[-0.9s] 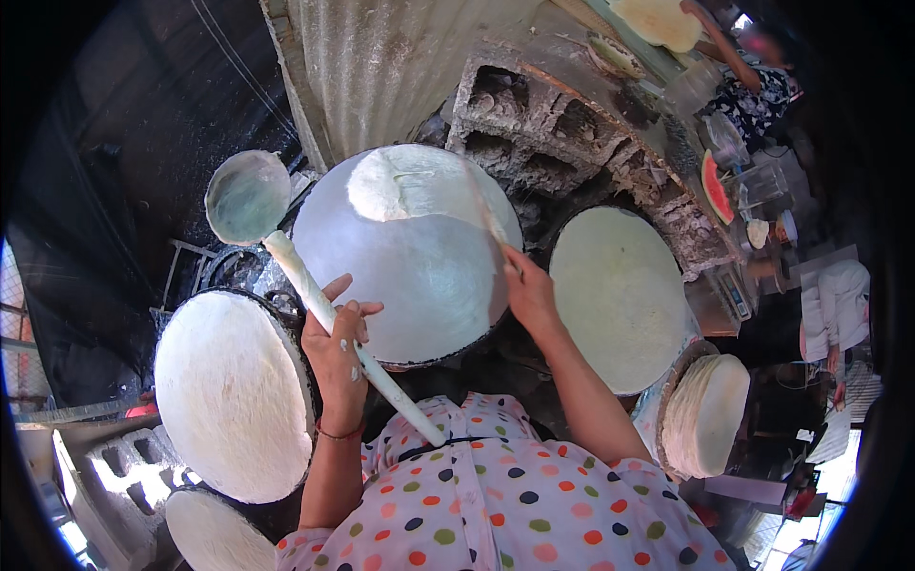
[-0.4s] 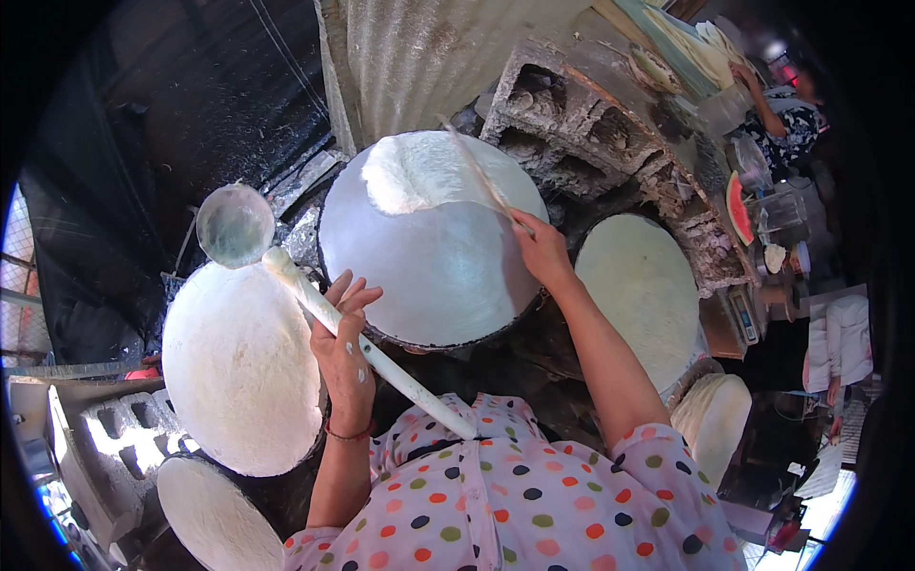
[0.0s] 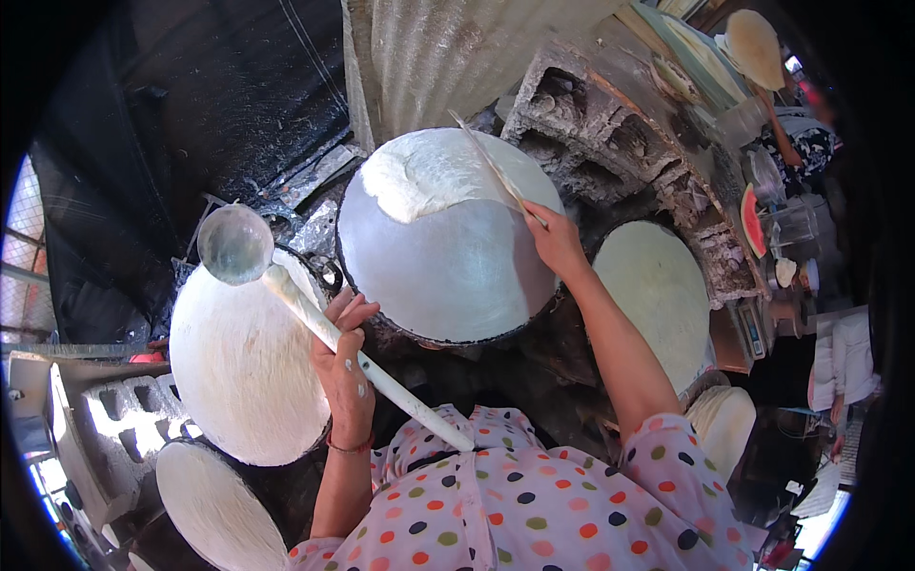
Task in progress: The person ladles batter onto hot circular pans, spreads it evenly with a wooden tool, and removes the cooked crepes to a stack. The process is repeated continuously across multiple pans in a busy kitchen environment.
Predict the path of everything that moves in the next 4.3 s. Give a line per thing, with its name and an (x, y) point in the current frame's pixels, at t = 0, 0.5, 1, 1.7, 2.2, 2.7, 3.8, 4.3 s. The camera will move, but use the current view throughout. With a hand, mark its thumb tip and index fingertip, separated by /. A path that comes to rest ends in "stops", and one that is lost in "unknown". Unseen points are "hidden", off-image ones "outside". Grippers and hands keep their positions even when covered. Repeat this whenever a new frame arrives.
long-handled metal ladle: (327, 331) (350, 383) (365, 407) (383, 414) (387, 414) (291, 485) (298, 510) (329, 502)
flat wooden spreader stick: (515, 191) (464, 188) (446, 234) (446, 211) (474, 274) (352, 312) (462, 367) (501, 355)
left hand: (354, 338)/(371, 309) (388, 386)/(389, 349) (411, 408)/(398, 371) (430, 415)/(418, 380) (431, 420)/(426, 380) (331, 494)/(305, 449) (330, 522)/(313, 476) (364, 514)/(349, 467)
right hand: (527, 216)/(523, 199) (491, 207)/(482, 198) (489, 245)/(472, 235) (491, 234)/(474, 224) (524, 299)/(509, 281) (358, 330)/(356, 314) (467, 394)/(457, 395) (508, 386)/(501, 386)

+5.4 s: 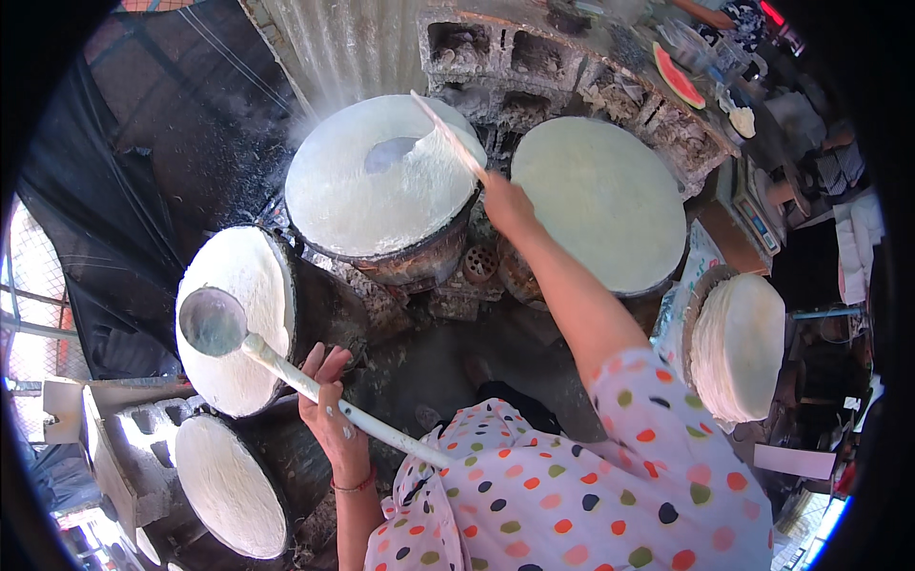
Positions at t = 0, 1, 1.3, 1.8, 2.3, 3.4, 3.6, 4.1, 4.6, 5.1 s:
long-handled metal ladle: (303, 381) (307, 365) (313, 359) (317, 248) (379, 252) (279, 497) (262, 525) (262, 531) (268, 546) (264, 535)
flat wooden spreader stick: (475, 166) (440, 227) (420, 223) (445, 205) (404, 234) (428, 298) (403, 279) (280, 287) (222, 339) (158, 118)
large round white crepe: (233, 321) (233, 321) (233, 321) (233, 321) (233, 321) (233, 321) (233, 321) (228, 320) (216, 326) (174, 208)
left hand: (334, 388)/(319, 348) (335, 370)/(323, 333) (343, 355)/(331, 329) (327, 228)/(324, 226) (371, 233)/(369, 219) (255, 488)/(248, 470) (244, 521)/(243, 511) (238, 531)/(233, 518) (248, 550)/(250, 543) (242, 536)/(235, 519)
right hand: (491, 187)/(490, 183) (446, 234)/(444, 218) (429, 240)/(429, 223) (477, 220)/(461, 202) (428, 260)/(420, 240) (409, 324)/(397, 323) (373, 279)/(368, 277) (267, 333)/(257, 311) (219, 305)/(223, 304) (188, 147)/(204, 140)

